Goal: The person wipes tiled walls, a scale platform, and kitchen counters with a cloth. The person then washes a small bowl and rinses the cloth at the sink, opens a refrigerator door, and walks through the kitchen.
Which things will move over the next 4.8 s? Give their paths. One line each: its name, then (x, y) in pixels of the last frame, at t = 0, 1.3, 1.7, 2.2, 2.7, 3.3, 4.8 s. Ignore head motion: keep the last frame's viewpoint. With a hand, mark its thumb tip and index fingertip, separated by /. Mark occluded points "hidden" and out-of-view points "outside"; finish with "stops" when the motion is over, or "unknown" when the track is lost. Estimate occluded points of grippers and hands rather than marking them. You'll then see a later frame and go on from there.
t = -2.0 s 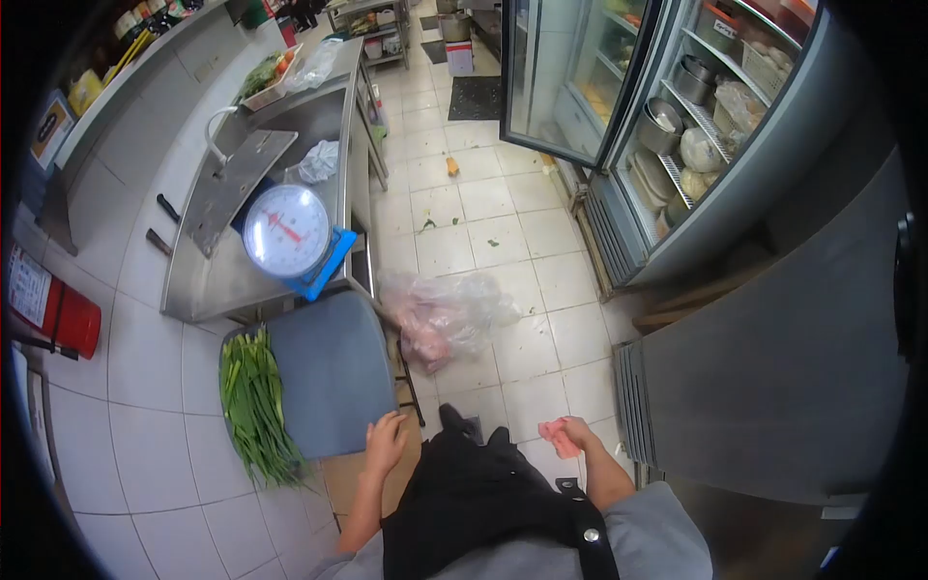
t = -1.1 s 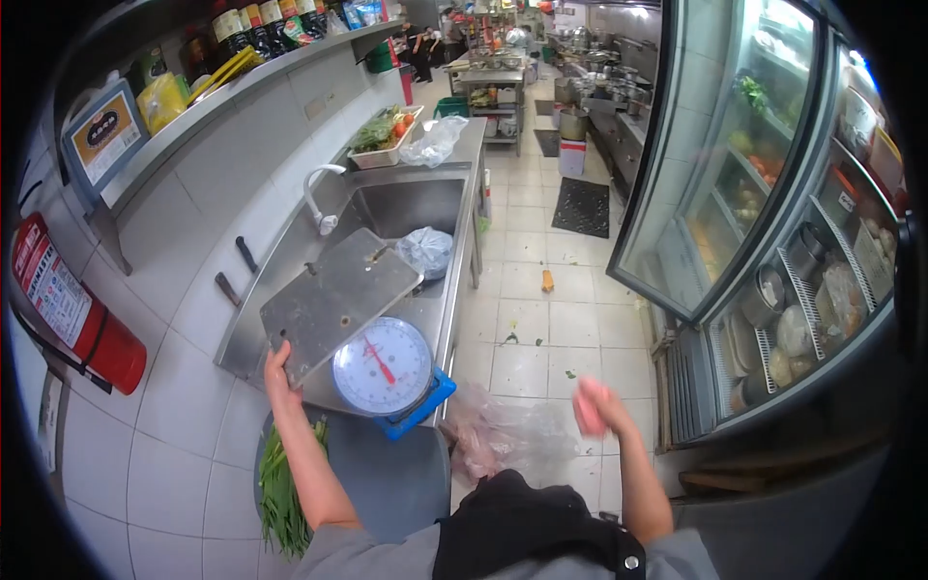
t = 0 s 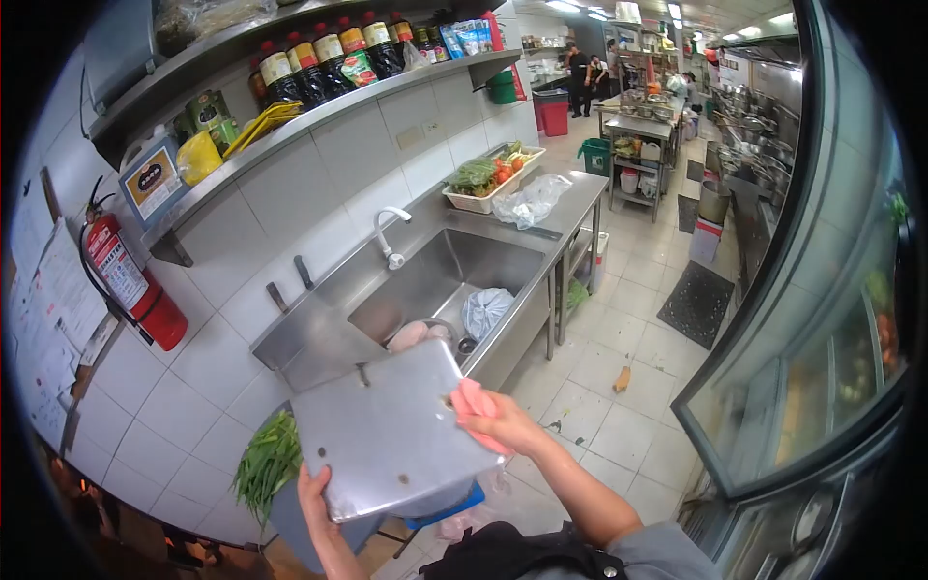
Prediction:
pink cloth: (476, 412) (674, 293) (693, 247) (686, 182) (676, 144) (644, 125) (582, 92)
blue weighing scale with steel platform: (394, 432) (611, 309) (644, 256) (648, 198) (653, 167) (624, 142) (569, 103)
left hand: (325, 465)/(318, 442) (565, 285)/(564, 284) (605, 214)/(608, 219) (620, 164)/(619, 172) (622, 140)/(626, 146) (601, 125)/(606, 129) (550, 91)/(555, 95)
right hand: (463, 416)/(465, 404) (667, 289)/(667, 287) (686, 241)/(689, 241) (681, 180)/(682, 180) (672, 142)/(674, 143) (641, 124)/(640, 124) (580, 92)/(581, 93)

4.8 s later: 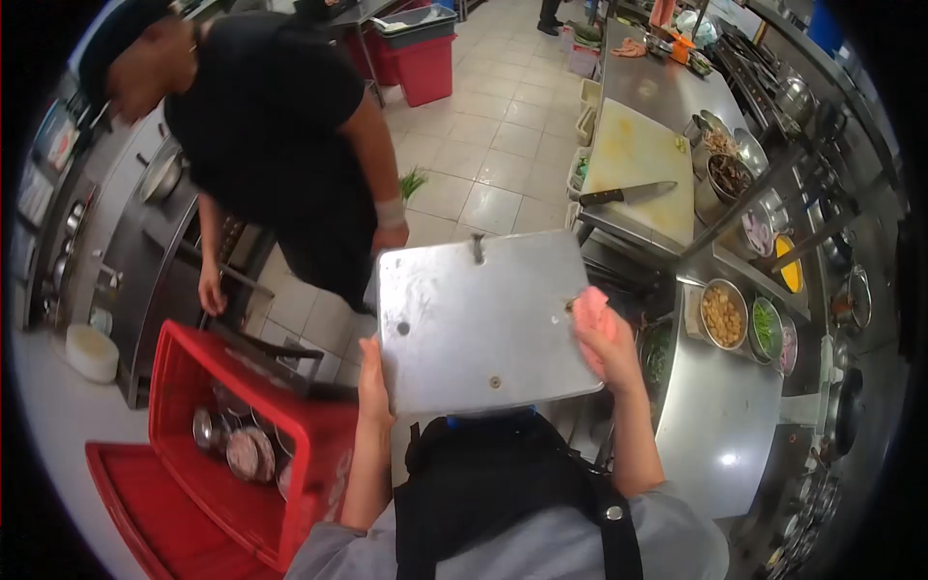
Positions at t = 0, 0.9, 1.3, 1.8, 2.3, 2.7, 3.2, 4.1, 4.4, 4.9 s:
pink cloth: (592, 322) (502, 47) (530, 15) outside outside outside outside outside outside (566, 2)
blue weighing scale with steel platform: (486, 322) (448, 22) outside outside outside outside outside outside outside outside
left hand: (359, 334)/(398, 317) (393, 55)/(406, 62) (448, 8)/(457, 15) outside/(471, 1) outside outside outside outside outside outside
right hand: (580, 323)/(578, 305) (496, 46)/(499, 48) (527, 12)/(528, 15) outside outside outside outside outside outside (565, 1)/(567, 4)

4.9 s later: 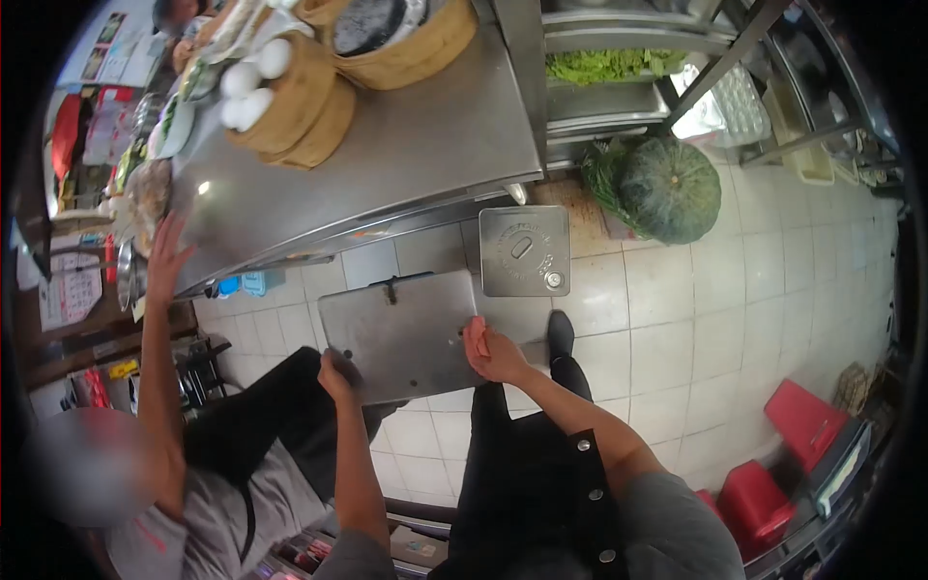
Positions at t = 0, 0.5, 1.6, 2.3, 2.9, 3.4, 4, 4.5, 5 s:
pink cloth: (474, 342) (464, 270) (551, 271) (711, 344) (808, 398) (734, 513) (848, 450) (814, 544) outside
blue weighing scale with steel platform: (402, 336) (418, 255) (447, 224) (468, 236) hidden hidden hidden hidden hidden
left hand: (328, 348)/(340, 353) (354, 280)/(364, 277) (414, 227)/(419, 223) (451, 409)/(448, 404) (658, 360)/(645, 353) (841, 251)/(836, 244) (864, 289)/(861, 282) (892, 372)/(891, 370) (868, 432)/(870, 427)
right hand: (473, 350)/(482, 337) (467, 282)/(474, 271) (546, 279)/(558, 267) (592, 537)/(579, 539) (815, 398)/(816, 385) (745, 511)/(740, 508) (853, 450)/(848, 447) unknown

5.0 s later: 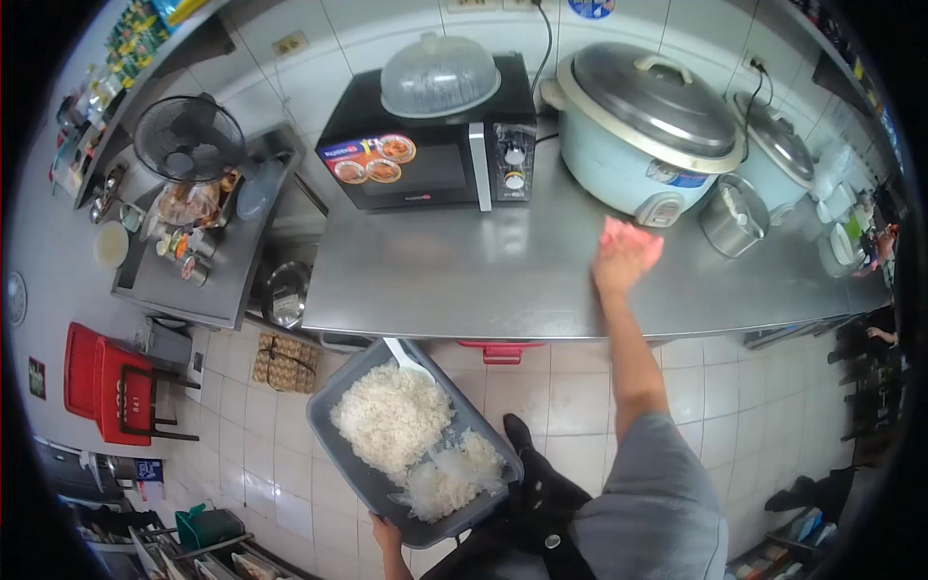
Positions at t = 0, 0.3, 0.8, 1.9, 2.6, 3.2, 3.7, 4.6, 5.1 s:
pink cloth: (631, 242) (384, 252) (695, 298) (725, 262) (810, 272) (840, 278) (839, 262) (802, 196) (834, 302)
left hand: (386, 513)/(371, 507) (384, 515)/(379, 508) (383, 516)/(374, 506) (461, 475)/(455, 456) (712, 362)/(717, 347) (779, 330)/(782, 323) (817, 216)/(816, 210) (815, 194)/(820, 187) (832, 296)/(834, 290)
right hand: (599, 237)/(621, 221) (375, 270)/(377, 248) (677, 303)/(692, 284) (719, 269)/(731, 252) (806, 281)/(813, 271) (837, 278)/(838, 273) (835, 259)/(838, 255) (801, 197)/(796, 192) (837, 309)/(835, 307)

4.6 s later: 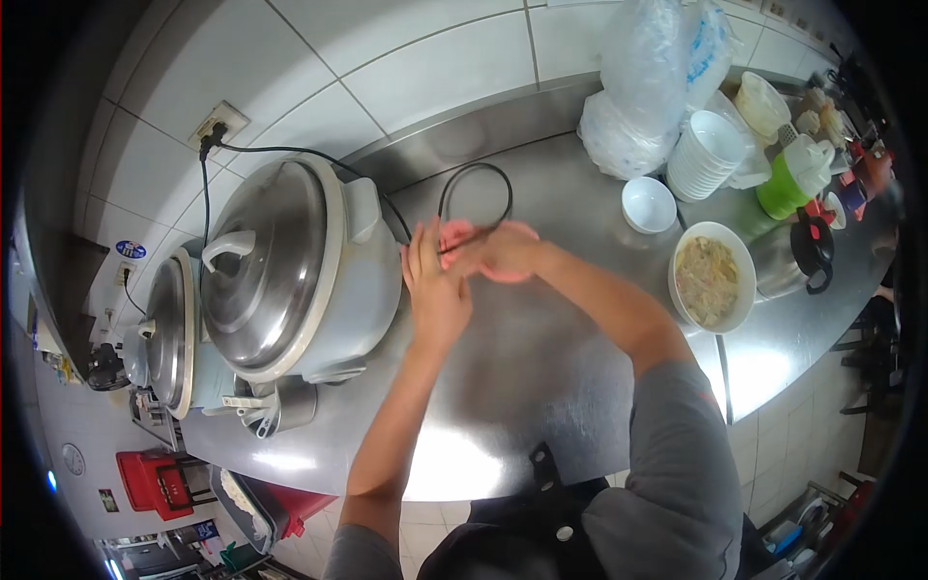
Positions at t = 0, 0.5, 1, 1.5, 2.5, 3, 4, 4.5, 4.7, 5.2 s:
pink cloth: (486, 248) (561, 481) (699, 457) (401, 453) (769, 363) (717, 234) (810, 307) stops
large white bowl of food: (712, 278) (712, 278) (712, 278) (712, 278) (663, 318) (518, 300) (505, 276) stops
steel thermos with black top: (792, 257) (792, 257) (792, 257) (792, 257) (792, 257) (792, 257) (794, 256) (786, 271) (814, 194) (789, 77)
green jug with white lid: (793, 178) (793, 178) (793, 178) (793, 178) (793, 178) (793, 178) (793, 178) (798, 177) (804, 197) (803, 245)
left hand: (451, 276)/(476, 241) (480, 504)/(492, 497) (464, 563)/(473, 557) (458, 571)/(463, 564) (638, 351)/(633, 340) (502, 337)/(503, 333) (843, 283)/(837, 279) (822, 253)/(821, 272) (861, 189)/(860, 216) (800, 44)/(806, 70)
right hand: (468, 262)/(454, 255) (578, 491)/(550, 495) (707, 456)/(706, 435) (395, 469)/(392, 442) (755, 378)/(768, 348) (700, 239)/(706, 213) (798, 302)/(808, 281) (830, 160)/(815, 147) (836, 179)/(822, 162) (834, 275)/(831, 258)

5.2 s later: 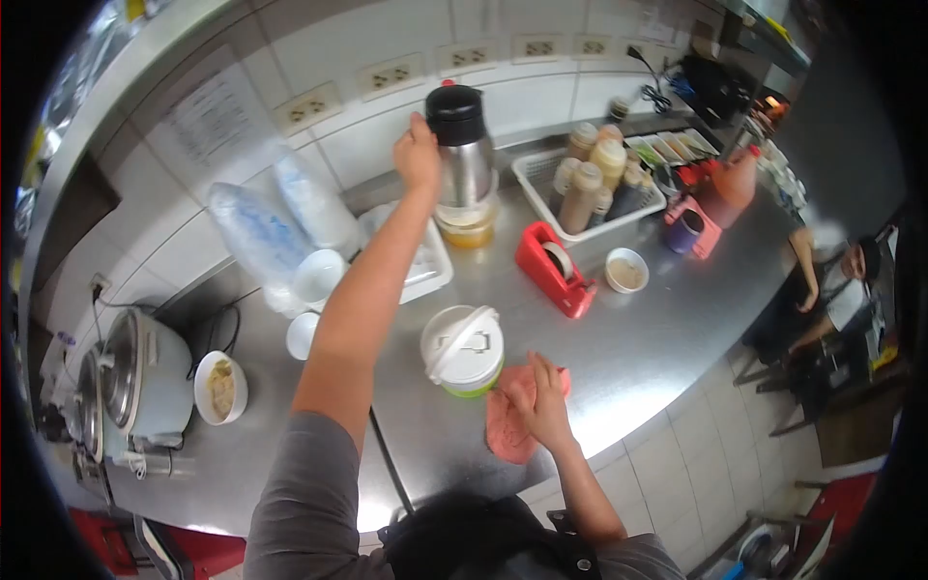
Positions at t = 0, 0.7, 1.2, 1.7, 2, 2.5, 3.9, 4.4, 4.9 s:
pink cloth: (519, 410) (519, 410) (519, 410) (519, 410) (519, 410) (519, 410) (724, 394) (605, 333) (518, 434)
small white bowl: (625, 271) (634, 305) (340, 477) (172, 402) (197, 387) (181, 389) (312, 453) (315, 445) (297, 425)
left hand: (413, 108)/(432, 137) (340, 359)/(340, 351) (297, 469)/(350, 456) (163, 396)/(169, 378) (210, 400)/(194, 368) (162, 396)/(178, 373) (335, 458)/(298, 451) (295, 448)/(298, 442) (286, 449)/(289, 439)
right hand: (520, 383)/(530, 357) (638, 313)/(644, 313) (366, 473)/(358, 461) (314, 456)/(315, 435) (356, 476)/(358, 459) (443, 454)/(446, 440) (740, 367)/(738, 359) (592, 325)/(603, 306) (503, 449)/(491, 424)

